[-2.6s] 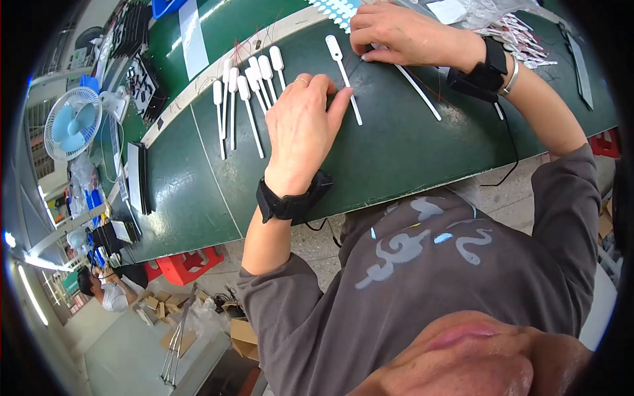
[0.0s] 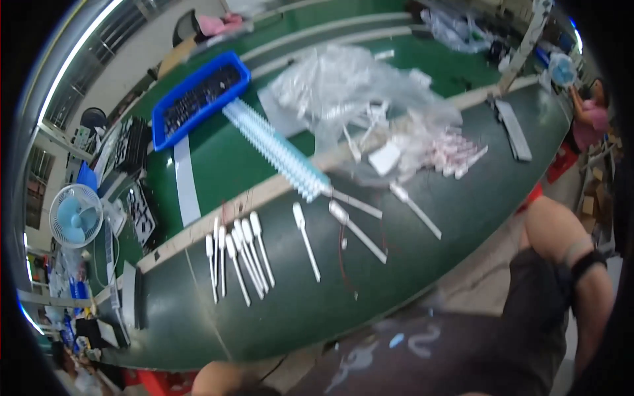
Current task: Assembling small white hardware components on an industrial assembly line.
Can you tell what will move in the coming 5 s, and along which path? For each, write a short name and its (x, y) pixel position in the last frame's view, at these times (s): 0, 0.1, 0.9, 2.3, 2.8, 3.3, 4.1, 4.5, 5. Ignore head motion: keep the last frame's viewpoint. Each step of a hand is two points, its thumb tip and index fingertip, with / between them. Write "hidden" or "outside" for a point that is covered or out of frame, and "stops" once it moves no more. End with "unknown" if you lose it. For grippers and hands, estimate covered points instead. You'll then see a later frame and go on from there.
white plastic paddle-shaped stick with thin red wire: (357, 231) (357, 231) (357, 231) (361, 216) (342, 222) (344, 228) (332, 196) (325, 200) (326, 194)
right hand: (596, 259)/(596, 259) (526, 208)/(522, 211) (315, 217)/(317, 212) (335, 178)/(343, 191) (326, 206)/(325, 206) (330, 218)/(331, 221) (333, 190)/(329, 194) (330, 197)/(327, 199) (330, 192)/(325, 194)

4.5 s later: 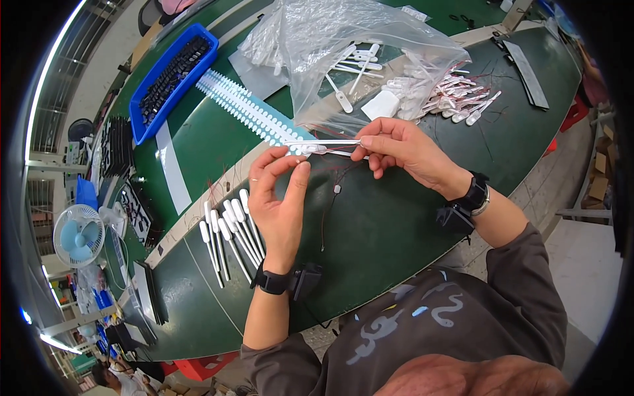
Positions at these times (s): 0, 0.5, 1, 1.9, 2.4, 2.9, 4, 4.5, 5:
white plastic paddle-shaped stick with thin red wire: (332, 142) (335, 135) (326, 145) (338, 117) (343, 120) (350, 113) (349, 129) stops
left hand: (303, 168)/(300, 159) (292, 172)/(293, 162) (298, 171)/(293, 156) (364, 200)/(375, 184) (370, 201)/(377, 185) (354, 189)/(355, 183) (333, 176)/(330, 168) (342, 181)/(342, 175) (332, 179)/(331, 171)
right hand: (366, 139)/(359, 141) (370, 132)/(359, 135) (367, 144)/(357, 144) (370, 132)/(350, 133) (370, 136)/(347, 136) (374, 136)/(350, 130) (359, 158)/(348, 143) (358, 161)/(347, 147) (358, 163)/(347, 149)

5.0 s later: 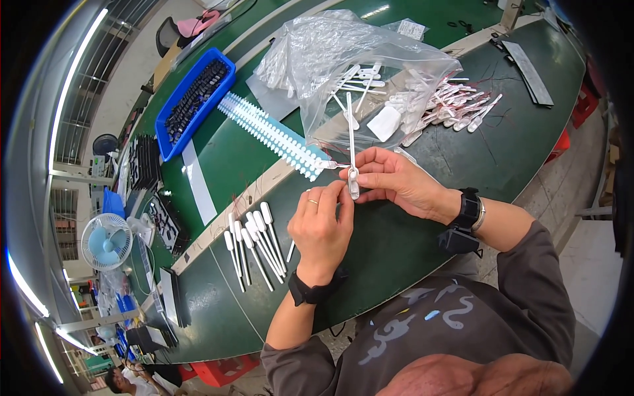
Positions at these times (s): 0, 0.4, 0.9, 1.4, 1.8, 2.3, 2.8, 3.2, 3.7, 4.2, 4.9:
white plastic paddle-shaped stick with thin red wire: (352, 148) (357, 147) (351, 157) (361, 161) (381, 169) (381, 163) stops
right hand: (362, 176)/(353, 164) (362, 176)/(355, 163) (360, 188)/(354, 174) (360, 193)/(354, 180) (357, 185)/(353, 175) (362, 173)/(356, 161) (365, 171)/(358, 156) stops

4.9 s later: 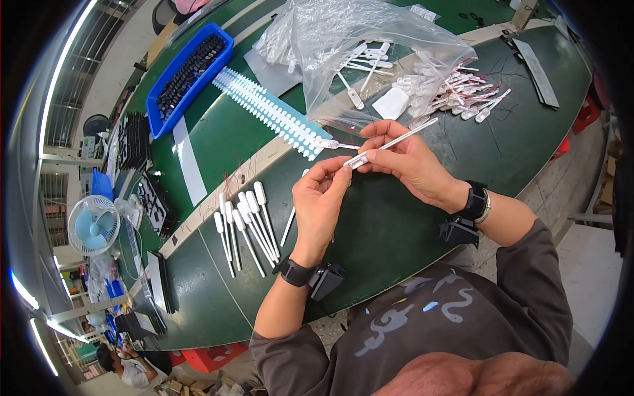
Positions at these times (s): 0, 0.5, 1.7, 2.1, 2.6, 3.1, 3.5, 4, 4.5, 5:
white plastic paddle-shaped stick with thin red wire: (389, 145) (391, 148) (388, 153) (392, 154) (393, 161) (393, 167) (397, 161) (390, 181) (386, 158) (374, 153)
left hand: (347, 169)/(349, 161) (345, 167)/(348, 163) (339, 170)/(340, 169) (340, 166)/(344, 160) (349, 169)/(348, 159) (346, 172)/(346, 164) (316, 156)/(320, 146) (323, 155)/(325, 143) (354, 185)/(358, 193) unknown
right hand: (371, 152)/(362, 134) (372, 155)/(360, 134) (366, 159)/(356, 147) (368, 159)/(359, 140) (367, 167)/(361, 142) (365, 174)/(359, 148) (375, 178)/(358, 148) (376, 205)/(355, 182) (373, 177)/(355, 153) (370, 150)/(352, 146)

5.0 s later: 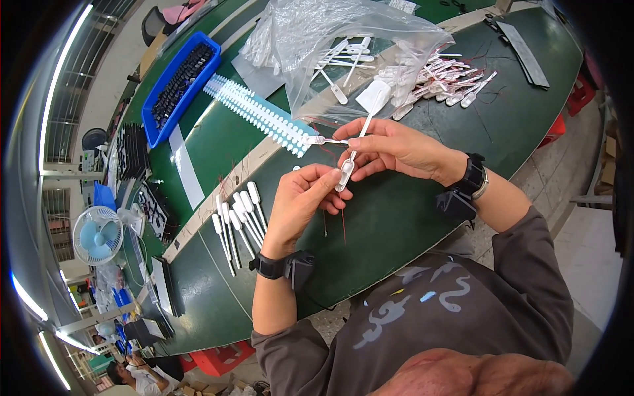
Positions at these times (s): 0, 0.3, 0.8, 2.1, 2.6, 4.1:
white plastic paddle-shaped stick with thin red wire: (358, 145) (356, 143) (356, 141) (360, 139) (374, 148) (369, 139)
right hand: (352, 142)/(336, 140) (354, 142)/(337, 143) (354, 149)/(337, 145) (365, 102)/(362, 118) (373, 86)/(371, 85) (403, 102)/(391, 101)

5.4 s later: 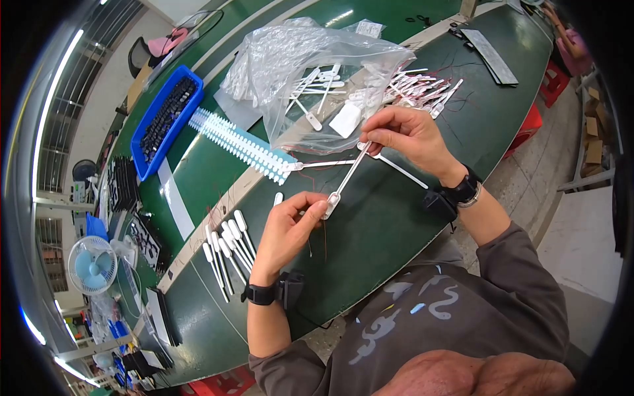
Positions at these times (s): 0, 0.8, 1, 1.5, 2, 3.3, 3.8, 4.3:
white plastic paddle-shaped stick with thin red wire: (349, 175) (348, 178) (347, 171) (346, 167) (347, 167) (339, 168) (337, 177) (330, 189)
left hand: (320, 203)/(327, 202) (316, 199)/(317, 194) (312, 202)/(311, 198) (315, 199)/(314, 191) (316, 197)/(319, 190) (303, 197)/(309, 196) (310, 198)/(314, 196) (313, 205)/(312, 203)
right hand: (373, 136)/(364, 129) (380, 131)/(371, 124) (381, 126)/(374, 119) (381, 125)/(373, 117) (382, 125)/(374, 117) (372, 129)/(361, 132) (349, 161)/(339, 153) (331, 192)/(329, 186)

